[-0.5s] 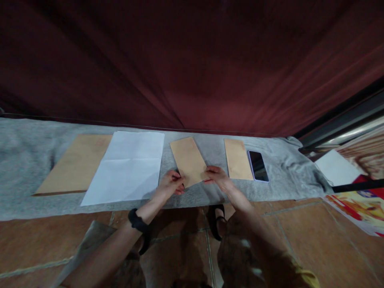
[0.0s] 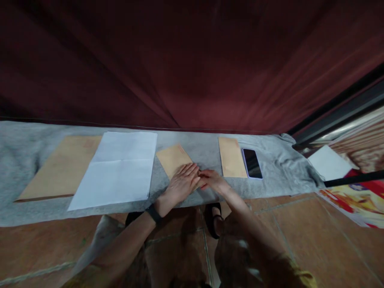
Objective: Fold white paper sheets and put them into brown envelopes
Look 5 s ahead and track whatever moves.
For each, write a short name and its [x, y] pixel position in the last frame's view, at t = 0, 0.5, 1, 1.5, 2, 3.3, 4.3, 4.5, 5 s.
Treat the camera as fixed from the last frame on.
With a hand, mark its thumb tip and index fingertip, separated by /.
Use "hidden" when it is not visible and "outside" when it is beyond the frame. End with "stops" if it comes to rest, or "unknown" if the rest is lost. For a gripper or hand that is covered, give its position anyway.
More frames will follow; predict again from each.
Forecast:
brown envelope: [179, 166] [182, 172] [188, 170] [190, 163] [193, 164] [190, 156] [192, 161] stops
left hand: [199, 180]/[199, 169] [185, 161]/[185, 153] [181, 157]/[178, 148] [205, 193]/[208, 179] [206, 212]/[207, 187] [187, 179]/[182, 170] [187, 181]/[183, 170] [184, 181]/[182, 169] unknown
right hand: [197, 180]/[197, 181] [202, 181]/[203, 181] [206, 179]/[208, 180] [208, 178]/[209, 178] [210, 181]/[213, 181] [203, 175]/[209, 176] [205, 179]/[208, 178] [205, 179]/[208, 178] [187, 181]/[184, 183]

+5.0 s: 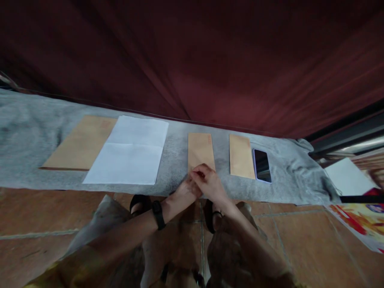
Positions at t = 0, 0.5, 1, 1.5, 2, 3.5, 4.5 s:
right hand: [194, 173]/[191, 175] [157, 203]/[151, 206] [161, 206]/[150, 206] [203, 170]/[197, 167] [208, 171]/[201, 169] [209, 188]/[213, 172] [211, 172]/[216, 169]

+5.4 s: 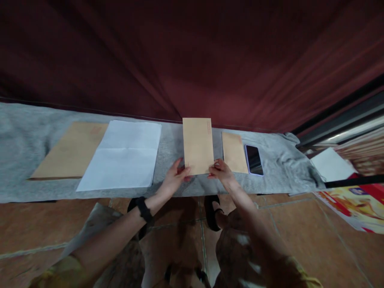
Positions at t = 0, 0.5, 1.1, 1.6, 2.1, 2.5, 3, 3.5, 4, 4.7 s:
brown envelope: [198, 146] [208, 144] [234, 148] [234, 151] stops
left hand: [191, 168]/[187, 160] [198, 170]/[196, 167] [199, 173]/[197, 170] [199, 175]/[198, 172] [199, 176]/[199, 174] [199, 177]/[200, 174] [199, 179]/[201, 176] [198, 179]/[200, 177] [197, 180]/[200, 178] [143, 152]/[138, 143]
right hand: [208, 169]/[214, 166] [220, 164]/[224, 161] [243, 164]/[246, 163] [244, 166]/[247, 165] unknown

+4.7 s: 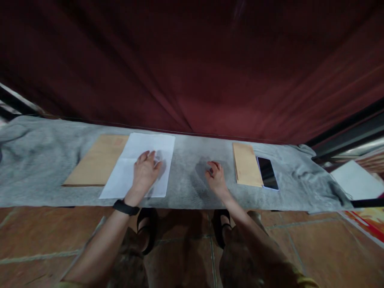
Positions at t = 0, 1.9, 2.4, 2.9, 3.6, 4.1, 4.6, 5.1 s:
white paper sheet: [143, 164] [162, 167] [182, 173] [192, 167] [203, 163] [201, 171] [206, 168] [208, 167]
left hand: [160, 163]/[155, 154] [145, 159]/[139, 157] [165, 159]/[160, 158] [176, 157]/[175, 153] [183, 165]/[184, 165] [174, 181]/[191, 176] [183, 196]/[200, 185] [191, 188]/[196, 183]
right hand: [207, 171]/[206, 163] [188, 175]/[190, 172] [207, 183]/[206, 179] [218, 160]/[218, 158] [226, 170]/[220, 165] [216, 194]/[206, 185] [226, 191]/[213, 185] [223, 189]/[218, 187]

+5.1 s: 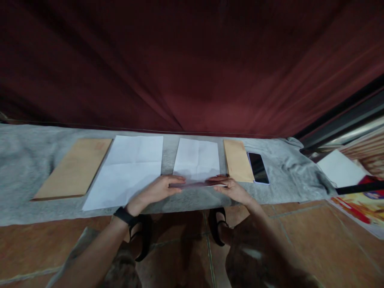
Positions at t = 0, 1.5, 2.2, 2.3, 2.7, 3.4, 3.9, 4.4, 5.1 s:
white paper sheet: [196, 167] [197, 160] [196, 159] [196, 158] [196, 158] [194, 167] stops
left hand: [181, 190]/[186, 185] [178, 160]/[177, 164] [177, 159]/[177, 163] [177, 159]/[176, 162] [177, 158]/[176, 160] [174, 166]/[173, 168] [173, 164]/[173, 165] [174, 163]/[172, 163] [174, 161]/[172, 161]
right hand: [214, 189]/[209, 187] [216, 163]/[216, 166] [215, 161]/[217, 160] [216, 160]/[217, 160] [216, 160]/[216, 159] [215, 166]/[215, 166] [214, 163]/[216, 164] [214, 161]/[217, 162] [214, 160]/[217, 160]

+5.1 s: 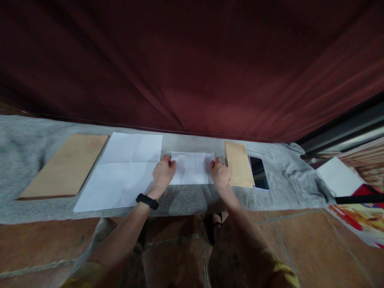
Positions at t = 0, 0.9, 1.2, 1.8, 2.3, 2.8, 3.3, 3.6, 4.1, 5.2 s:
left hand: [173, 162]/[171, 162] [173, 163]/[168, 160] [173, 165]/[171, 163] [196, 180]/[196, 169] [200, 184]/[200, 170] [199, 185]/[199, 171] [193, 186]/[199, 173] [193, 186]/[199, 173] [192, 185]/[193, 170] [193, 188]/[189, 171]
right hand: [214, 163]/[217, 163] [214, 162]/[217, 162] [215, 162]/[217, 162] [214, 162]/[217, 161] [214, 162]/[217, 162] [204, 166]/[204, 161] [187, 178]/[184, 166] [188, 179]/[187, 167] [194, 182]/[195, 168] [210, 180]/[211, 168]

